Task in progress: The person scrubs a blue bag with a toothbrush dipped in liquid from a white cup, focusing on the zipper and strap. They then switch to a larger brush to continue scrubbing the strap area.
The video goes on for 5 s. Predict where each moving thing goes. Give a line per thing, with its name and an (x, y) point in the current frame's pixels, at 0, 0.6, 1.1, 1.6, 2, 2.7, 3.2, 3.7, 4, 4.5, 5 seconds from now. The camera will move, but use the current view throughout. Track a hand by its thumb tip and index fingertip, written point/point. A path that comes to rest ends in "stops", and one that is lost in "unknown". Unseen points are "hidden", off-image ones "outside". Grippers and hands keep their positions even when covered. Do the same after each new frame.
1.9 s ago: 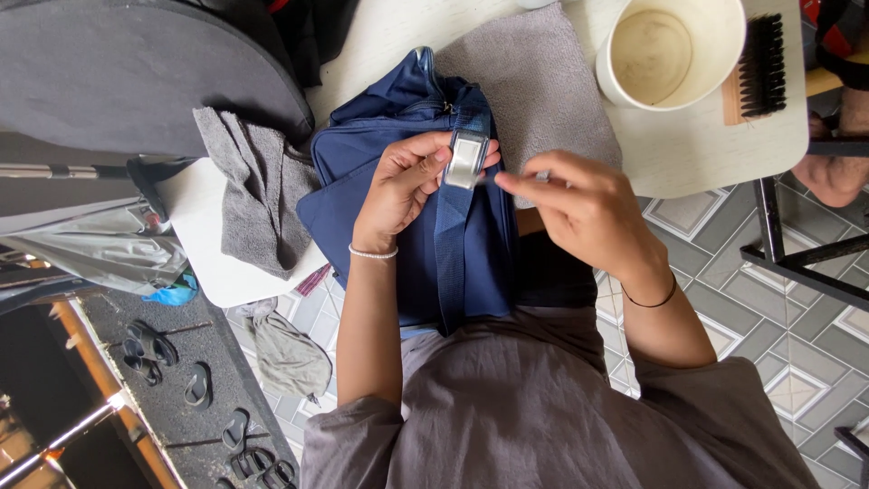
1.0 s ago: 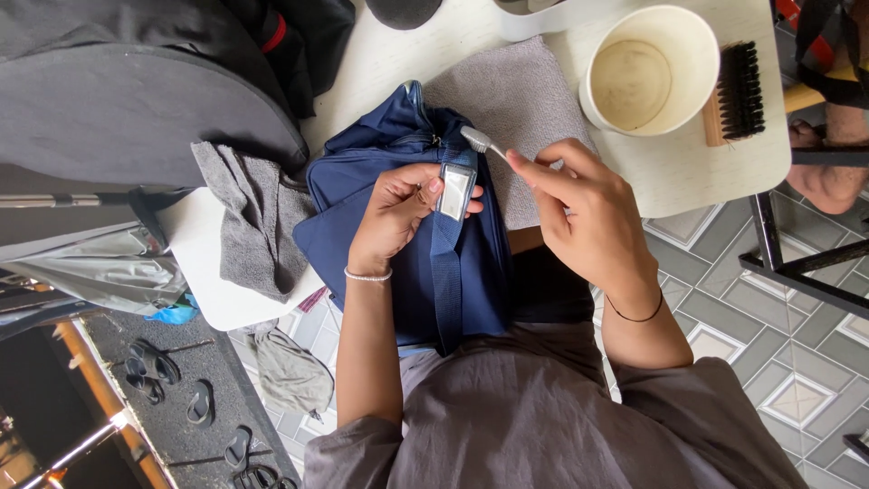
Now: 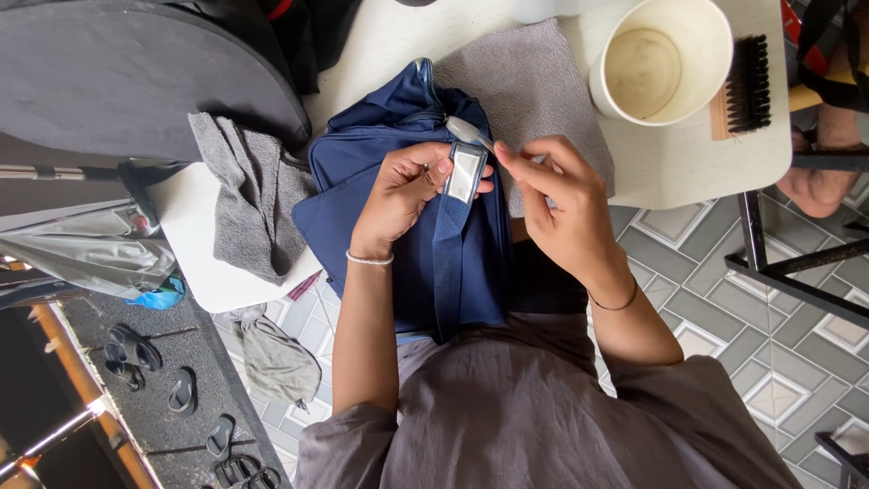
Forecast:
gray toothbrush: (494, 147) (508, 131) (514, 144) (519, 164) (565, 111) (519, 124) (501, 130) (631, 120) (684, 81) (712, 69) (507, 119)
navy blue shoulder bag: (410, 208) (417, 211) (418, 213) (405, 224) (392, 240) (427, 230) (429, 225) (428, 225) (431, 234) (432, 232) (439, 220)
left hand: (456, 158)/(479, 156) (458, 160)/(480, 157) (459, 161)/(480, 155) (473, 190)/(493, 176) (457, 175)/(471, 160) (402, 64)/(422, 122) (389, 60)/(424, 121) (368, 63)/(431, 80) (418, 67)/(448, 97) (458, 87)/(479, 106) (416, 63)/(465, 90)
right hand: (525, 167)/(498, 147) (535, 148)/(506, 134) (541, 171)/(515, 148) (473, 219)/(529, 158) (540, 137)/(536, 174) (538, 145)/(521, 113) (516, 135)/(495, 120) (640, 152)/(633, 132) (701, 82)/(690, 74) (723, 89)/(715, 71) (528, 134)/(510, 121)

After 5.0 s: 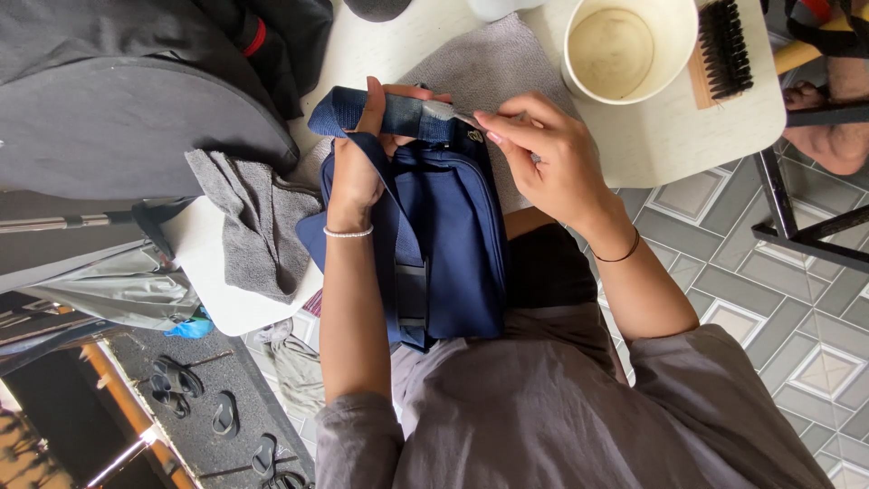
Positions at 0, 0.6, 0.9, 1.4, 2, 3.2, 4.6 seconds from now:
gray toothbrush: (472, 121) (484, 136) (485, 132) (482, 144) (495, 137) (445, 116) (577, 112)
left hand: (374, 81)/(428, 99) (371, 80)/(426, 98) (368, 83)/(422, 99) (369, 87)/(424, 103) (353, 91)/(411, 104) (309, 119)/(397, 97) (297, 169)/(365, 127)
right hand: (496, 132)/(475, 122) (525, 131)/(487, 126) (513, 134)/(484, 128) (519, 135)/(480, 137) (531, 136)/(496, 133) (484, 123)/(447, 121) (593, 121)/(578, 100)

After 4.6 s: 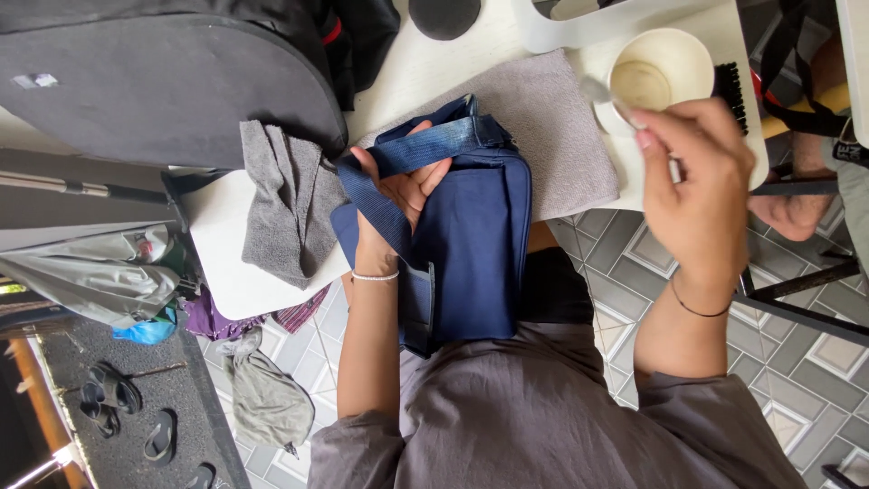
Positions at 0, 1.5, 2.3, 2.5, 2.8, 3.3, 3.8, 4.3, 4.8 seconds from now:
gray toothbrush: (630, 120) (451, 175) (488, 172) (484, 178) (483, 178) (457, 189) (457, 175) (451, 183) (483, 165)
navy blue shoulder bag: (445, 225) (431, 233) (435, 231) (436, 232) (435, 231) (437, 231) (431, 231) stops
left hand: (356, 148)/(416, 126) (355, 150)/(425, 125) (357, 149)/(429, 126) (355, 149)/(428, 126) (355, 148)/(429, 125) (355, 149)/(427, 126) (351, 151)/(426, 127) (350, 152)/(426, 130) (385, 185)/(386, 134)
right hand: (644, 128)/(632, 109) (469, 198)/(453, 185) (496, 193)/(483, 176) (497, 196)/(486, 177) (494, 199)/(482, 182) (478, 198)/(467, 181) (473, 195)/(456, 181) (470, 198)/(450, 189) (499, 178)/(487, 163)

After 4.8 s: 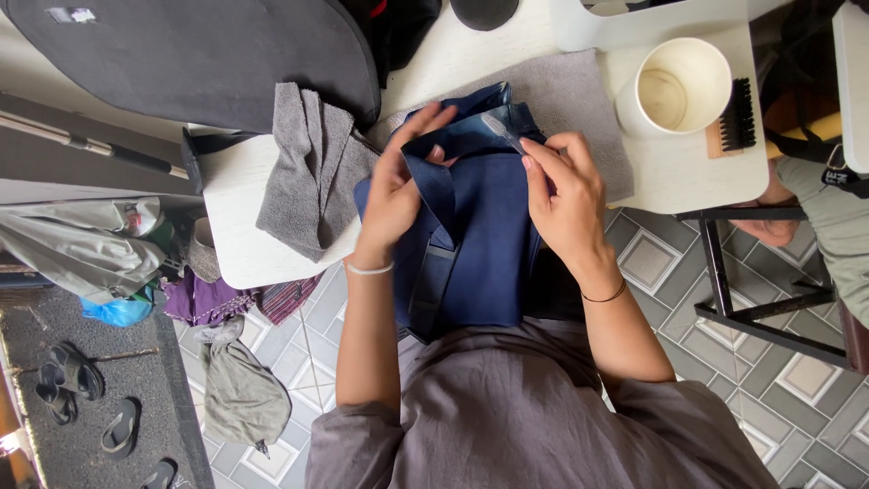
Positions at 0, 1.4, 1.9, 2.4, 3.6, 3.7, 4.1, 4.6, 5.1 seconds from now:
gray toothbrush: (517, 143) (698, 97) (709, 88) (463, 188) (449, 200) (467, 189) (465, 194) (496, 172) (486, 180)
left hand: (419, 155)/(426, 105) (435, 173)/(442, 159) (424, 172)/(439, 155) (405, 173)/(418, 152) (388, 165)/(407, 145) (389, 165)/(407, 145) (390, 164)/(407, 143) (397, 170)/(399, 162) (388, 189)/(396, 180)
right hand: (531, 156)/(521, 141) (710, 104)/(697, 93) (720, 104)/(712, 83) (485, 199)/(469, 183) (470, 213)/(455, 194) (481, 207)/(466, 186) (487, 204)/(473, 185) (505, 196)/(488, 179) (501, 198)/(485, 181)

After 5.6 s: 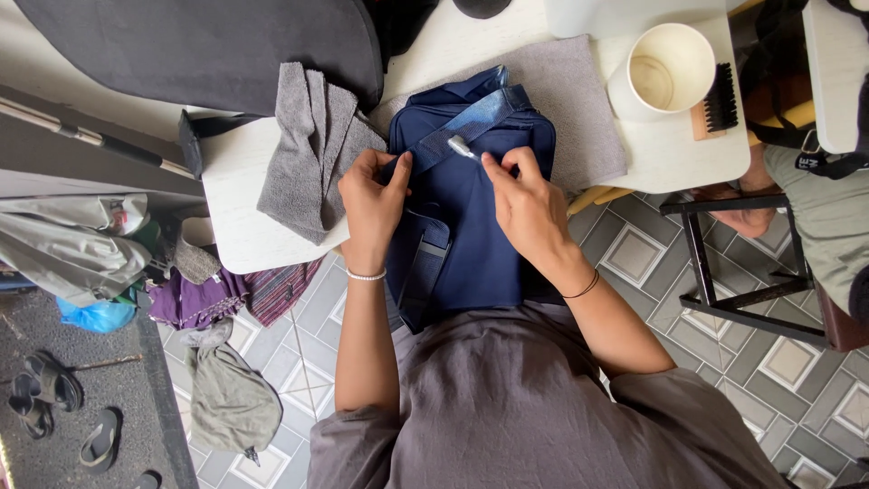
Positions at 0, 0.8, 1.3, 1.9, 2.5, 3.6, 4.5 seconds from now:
gray toothbrush: (481, 160) (489, 166) (493, 167) (483, 159) (482, 140) (488, 154) (432, 178)
left hand: (402, 155)/(400, 165) (403, 158)/(402, 167) (403, 160)/(401, 169) (400, 155)/(400, 164) (398, 156)/(399, 164) (399, 170)/(391, 179) (396, 172)/(391, 178)
right hand: (504, 171)/(490, 153) (512, 178)/(498, 157) (512, 179)/(500, 159) (500, 184)/(483, 158) (492, 168)/(473, 147) (497, 181)/(476, 159) (458, 191)/(431, 171)

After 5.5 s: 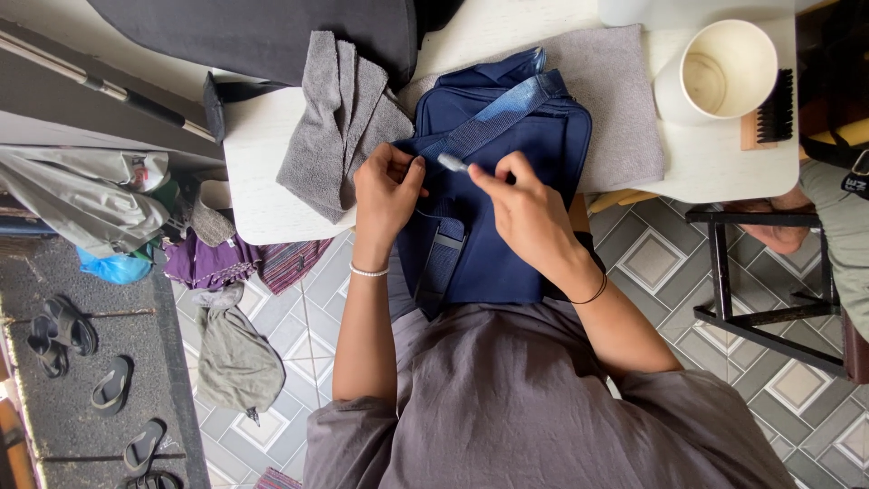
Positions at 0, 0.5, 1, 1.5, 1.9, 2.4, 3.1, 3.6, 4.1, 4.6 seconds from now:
gray toothbrush: (474, 171) (475, 158) (760, 88) (748, 80) (580, 133) (455, 176) (462, 182) (476, 183) (478, 190) (488, 182)
left hand: (418, 162)/(414, 164) (417, 162)/(414, 166) (422, 161)/(413, 172) (423, 159)/(415, 171) (417, 169)/(413, 168) (414, 170)/(410, 171) (411, 177)/(412, 172) (420, 178)/(415, 179) stops
right hand: (501, 185)/(475, 164) (492, 182)/(465, 159) (763, 100)/(756, 81) (763, 83)/(750, 88) (595, 143)/(580, 123) (481, 187)/(455, 172) (490, 188)/(464, 175) (504, 191)/(477, 175) (501, 203)/(480, 187) (513, 193)/(494, 175)

